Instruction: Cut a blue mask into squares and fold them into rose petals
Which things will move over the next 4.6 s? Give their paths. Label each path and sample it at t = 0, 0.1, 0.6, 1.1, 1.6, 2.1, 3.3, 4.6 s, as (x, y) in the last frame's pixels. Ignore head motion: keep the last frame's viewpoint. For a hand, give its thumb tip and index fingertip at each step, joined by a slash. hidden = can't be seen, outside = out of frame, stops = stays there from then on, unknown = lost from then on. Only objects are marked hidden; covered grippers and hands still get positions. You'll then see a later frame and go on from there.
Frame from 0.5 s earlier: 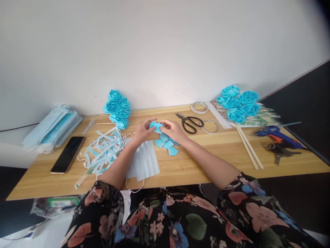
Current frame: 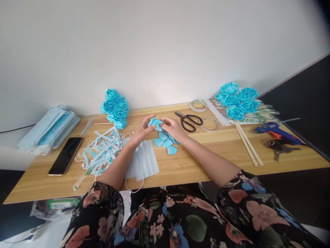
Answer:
strip of joined blue petals: (156, 123) (155, 123) (155, 124) (161, 123) (157, 125) (153, 121) (149, 119) (151, 122)
left hand: (156, 125)/(156, 116) (157, 127)/(156, 117) (155, 127)/(156, 116) (160, 127)/(157, 114) (157, 127)/(156, 115) (153, 122)/(149, 111) (138, 117)/(136, 111) (145, 124)/(150, 118)
right hand: (158, 124)/(156, 122) (158, 124)/(156, 122) (160, 119)/(155, 118) (161, 124)/(158, 118) (157, 127)/(155, 120) (159, 126)/(155, 117) (156, 121)/(154, 113) (157, 121)/(155, 117)

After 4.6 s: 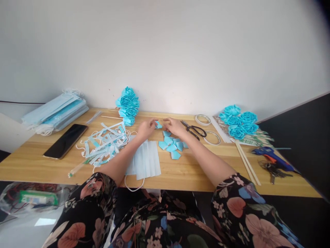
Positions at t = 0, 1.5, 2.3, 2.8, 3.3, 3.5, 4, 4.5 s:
left hand: (153, 125)/(158, 121) (150, 121)/(153, 120) (151, 122)/(153, 120) (166, 126)/(163, 128) (167, 125)/(163, 127) (166, 126)/(163, 127) (164, 125)/(161, 126) (168, 129)/(164, 128)
right hand: (164, 125)/(162, 121) (169, 131)/(170, 131) (172, 127)/(169, 122) (172, 127)/(168, 127) (167, 130)/(164, 121) (166, 131)/(163, 122) (170, 126)/(169, 128) (167, 129)/(166, 132)

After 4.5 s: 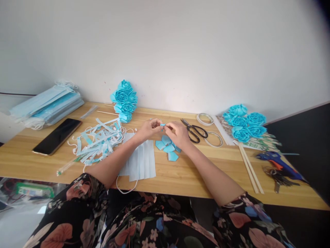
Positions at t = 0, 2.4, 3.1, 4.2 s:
left hand: (166, 128)/(162, 127) (157, 118)/(155, 124) (157, 118)/(156, 121) (161, 127)/(163, 129)
right hand: (165, 127)/(164, 130) (147, 112)/(139, 105) (164, 128)/(164, 131) (166, 128)/(165, 131)

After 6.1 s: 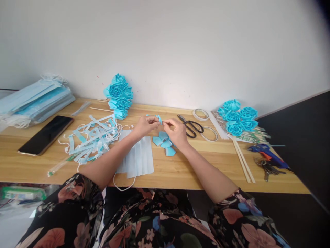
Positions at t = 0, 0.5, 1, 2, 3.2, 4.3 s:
right hand: (164, 124)/(162, 125) (165, 123)/(162, 124) (164, 123)/(162, 125) (164, 123)/(164, 115) (165, 123)/(163, 115) (163, 124)/(163, 128)

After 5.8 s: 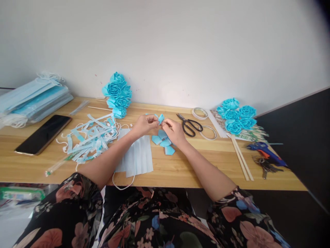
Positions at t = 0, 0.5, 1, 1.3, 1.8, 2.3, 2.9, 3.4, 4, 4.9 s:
left hand: (159, 124)/(158, 126) (160, 124)/(158, 126) (159, 120)/(155, 122) (160, 121)/(156, 123) (158, 120)/(155, 123) (157, 116)/(155, 120) (161, 121)/(157, 123) (160, 122)/(158, 124) (159, 122)/(158, 123) (157, 123)/(159, 123)
right hand: (163, 123)/(162, 128) (162, 124)/(161, 128) (165, 118)/(163, 118) (162, 120)/(163, 124) (162, 121)/(163, 124) (164, 120)/(165, 124) (161, 123)/(162, 126) stops

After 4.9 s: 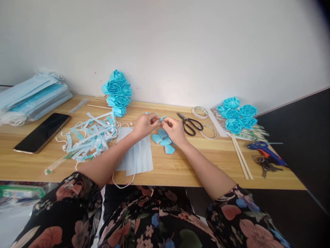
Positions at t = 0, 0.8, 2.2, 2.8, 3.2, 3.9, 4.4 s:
folded blue petal: (162, 119) (162, 119) (164, 113) (165, 113) (157, 119) (157, 122) (158, 122)
left hand: (157, 122)/(159, 122) (158, 120)/(158, 122) (106, 118)/(109, 116) (112, 122)/(117, 123) (141, 121)/(141, 119) (155, 119)/(152, 121) (156, 117)/(152, 122)
right hand: (162, 122)/(161, 125) (162, 122)/(162, 125) (166, 119)/(165, 123) (167, 117)/(165, 122) (161, 125)/(159, 128) (164, 122)/(160, 127) (162, 122)/(159, 125)

